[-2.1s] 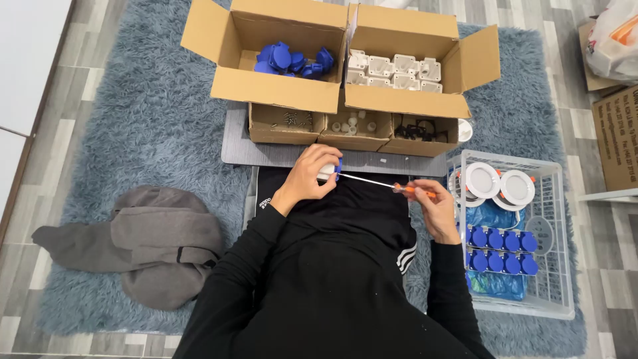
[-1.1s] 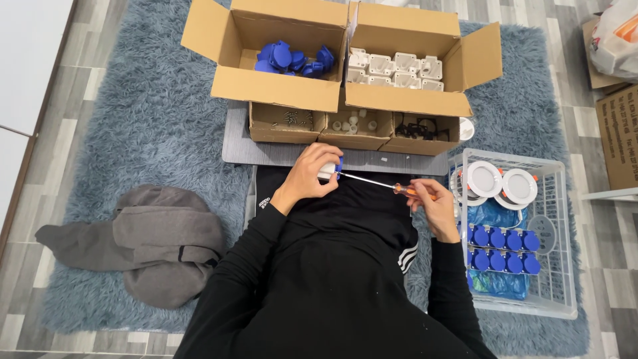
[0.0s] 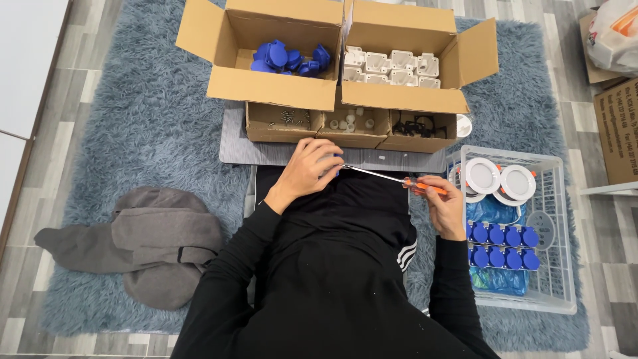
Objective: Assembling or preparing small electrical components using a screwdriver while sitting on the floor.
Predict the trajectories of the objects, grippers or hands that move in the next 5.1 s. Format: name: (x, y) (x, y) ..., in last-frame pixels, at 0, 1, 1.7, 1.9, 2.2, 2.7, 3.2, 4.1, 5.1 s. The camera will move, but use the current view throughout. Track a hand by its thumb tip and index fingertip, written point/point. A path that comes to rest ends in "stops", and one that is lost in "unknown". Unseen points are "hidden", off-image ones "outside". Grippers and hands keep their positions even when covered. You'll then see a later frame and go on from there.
orange-handled screwdriver: (400, 181) (407, 171) (398, 177) (397, 178) (396, 179) (394, 180) (391, 182) stops
left hand: (340, 165)/(342, 162) (336, 173)/(334, 144) (338, 176)/(339, 160) (339, 172)/(338, 167) (338, 173)/(336, 167) (338, 173)/(337, 167) (337, 174)/(337, 168) (336, 174)/(339, 169) (331, 175)/(336, 169)
right hand: (429, 186)/(424, 181) (435, 185)/(432, 174) (436, 180)/(429, 175) (435, 180)/(428, 174) (433, 180)/(427, 174) (429, 181)/(423, 176) (415, 189)/(416, 179) (418, 180)/(405, 178) (410, 187)/(410, 181)

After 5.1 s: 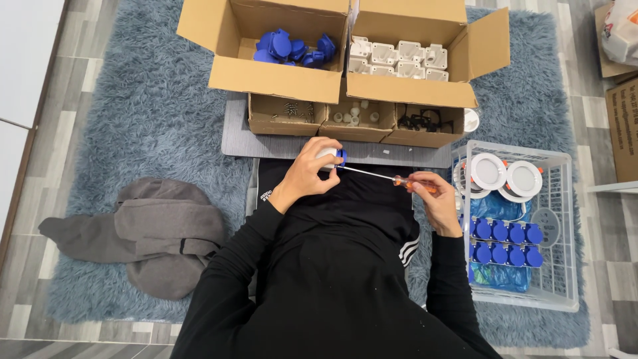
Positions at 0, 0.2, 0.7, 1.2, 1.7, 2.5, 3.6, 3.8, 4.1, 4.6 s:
orange-handled screwdriver: (391, 178) (388, 179) (390, 178) (391, 179) (392, 182) (402, 182) (408, 175) (406, 177) (397, 192) (399, 225)
blue flip-lid socket with black back: (342, 158) (342, 157) (340, 156) (341, 157) (341, 157) (342, 171) (362, 173) (362, 173) (362, 173) (362, 181)
left hand: (334, 169)/(339, 164) (334, 169)/(339, 163) (333, 169)/(339, 163) (335, 168)/(339, 163) (336, 168)/(339, 163) (348, 163)/(348, 161) (343, 138)/(341, 134) (340, 136)/(341, 130) (301, 102)/(307, 94) (364, 189)/(385, 186)
right hand: (414, 183)/(415, 176) (420, 177)/(410, 175) (412, 186)/(416, 174) (415, 185)/(416, 179) (422, 180)/(414, 177) (430, 183)/(424, 181) (437, 183)/(432, 181) (437, 183)/(427, 181) (426, 188)/(415, 187) (417, 199)/(404, 201)

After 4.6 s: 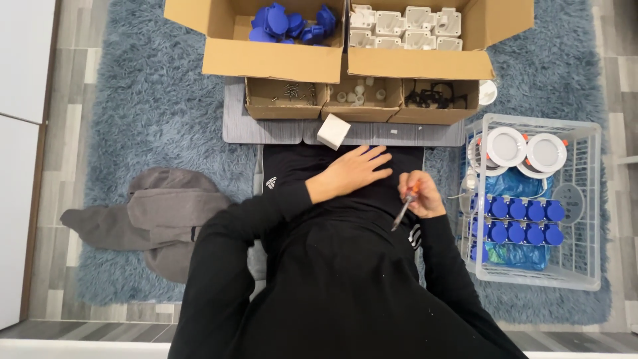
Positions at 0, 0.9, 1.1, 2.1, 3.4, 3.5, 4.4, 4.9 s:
orange-handled screwdriver: (405, 207) (394, 202) (382, 205) (355, 216) (324, 199) stops
blue flip-lid socket with black back: (363, 165) (365, 180) (343, 180) (323, 162) (322, 164) (325, 166) (325, 172) (319, 173)
left hand: (367, 172)/(388, 169) (361, 186)/(373, 175) (351, 189)/(352, 176) (342, 166)/(329, 144) (319, 160)/(323, 154) (322, 163)/(327, 159) (327, 166)/(330, 163) (335, 173)/(322, 154)
right hand: (424, 181)/(411, 183) (414, 179)/(401, 182) (404, 181)/(392, 184) (384, 188)/(374, 188) (350, 169)/(347, 163) (342, 170)/(341, 164) (344, 170)/(345, 167) (306, 96)/(307, 92)

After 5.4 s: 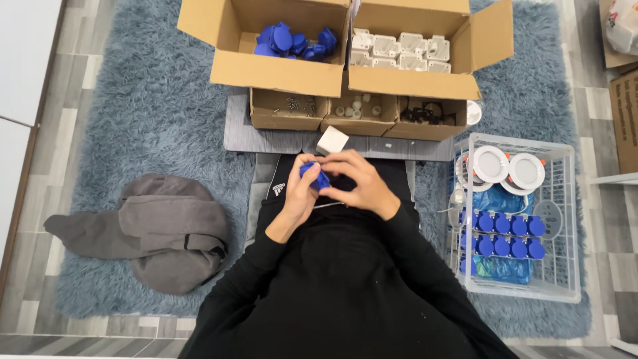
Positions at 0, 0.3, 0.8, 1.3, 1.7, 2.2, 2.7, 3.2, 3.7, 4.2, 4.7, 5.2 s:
orange-handled screwdriver: (333, 203) (333, 203) (333, 203) (333, 203) (333, 203) (333, 203) (333, 203) (346, 200) (358, 192) (368, 184) (366, 183) (355, 189)
blue flip-lid socket with black back: (314, 177) (316, 181) (323, 179) (330, 177) (333, 178) (324, 179) (324, 182) (322, 173) (303, 169) (303, 170) (300, 172) (296, 172)
black rubber gasket: hidden hidden hidden hidden (348, 183) (400, 141) hidden hidden hidden hidden hidden hidden
left hand: (316, 164)/(314, 162) (305, 159)/(319, 165) (329, 172)/(329, 164) (337, 178)/(334, 162) (342, 184)/(334, 164) (331, 184)/(329, 166) (314, 168)/(330, 164) (306, 161)/(323, 157) (291, 170)/(298, 154) (315, 173)/(311, 156) (314, 169)/(312, 163) (311, 163)/(314, 162)
right hand: (320, 190)/(322, 168) (317, 197)/(318, 176) (331, 186)/(335, 184) (342, 184)/(348, 182) (347, 185)/(352, 183) (418, 142)/(422, 148) (457, 102)/(474, 88) (359, 206)/(357, 195) (377, 210)/(375, 199) (382, 205)/(382, 196) (378, 202)/(378, 191) (367, 206)/(367, 193)

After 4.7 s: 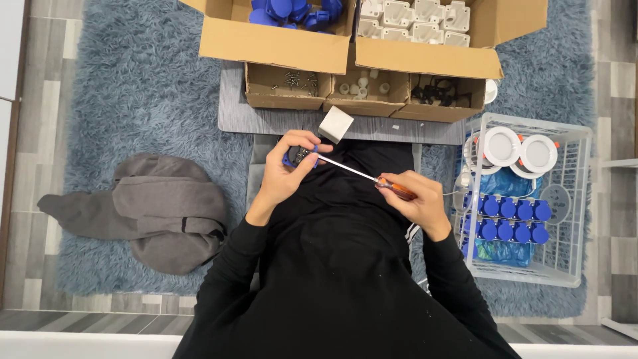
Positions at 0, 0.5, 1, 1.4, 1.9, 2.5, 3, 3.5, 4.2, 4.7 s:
orange-handled screwdriver: (371, 177) (359, 181) (358, 186) (356, 184) (353, 187) (353, 184) (348, 190) (346, 189) (346, 193) (342, 185)
blue flip-lid socket with black back: (299, 157) (295, 157) (296, 157) (294, 152) (294, 154) (293, 152) (292, 153) (286, 147) stops
left hand: (315, 153)/(313, 147) (311, 147)/(314, 145) (312, 149)/(313, 148) (309, 141)/(307, 140) (309, 141)/(307, 147) (309, 142)/(305, 146) (306, 139)/(305, 147) (301, 135)/(296, 140) (305, 138)/(302, 147) (296, 133)/(296, 146)
right hand: (382, 189)/(383, 177) (370, 192)/(371, 178) (369, 197)/(363, 187) (364, 196)/(362, 183) (369, 195)/(357, 192) (361, 195)/(361, 181) (360, 199)/(352, 195) (355, 201)/(350, 191) (362, 199)/(350, 195) (353, 197)/(352, 184)

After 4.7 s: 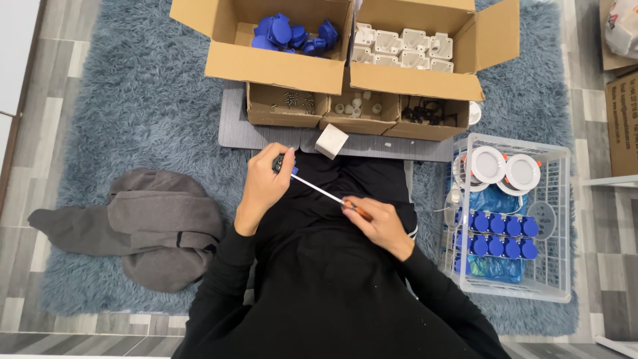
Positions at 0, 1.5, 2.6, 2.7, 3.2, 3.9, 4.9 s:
orange-handled screwdriver: (336, 198) (333, 199) (326, 199) (326, 200) (326, 202) (344, 188) (387, 192)
blue flip-lid socket with black back: (283, 165) (282, 163) (274, 161) (273, 160) (274, 162) (250, 146) (337, 193)
left hand: (292, 149)/(292, 161) (289, 147)/(290, 155) (279, 142)/(283, 152) (278, 143)/(282, 152) (277, 143)/(281, 154) (278, 154)/(257, 128) (325, 168)/(344, 173)
right hand: (347, 212)/(345, 199) (343, 212)/(339, 202) (334, 214)/(333, 201) (336, 214)/(332, 205) (342, 213)/(332, 208) (356, 199)/(357, 188) (326, 206)/(335, 173)

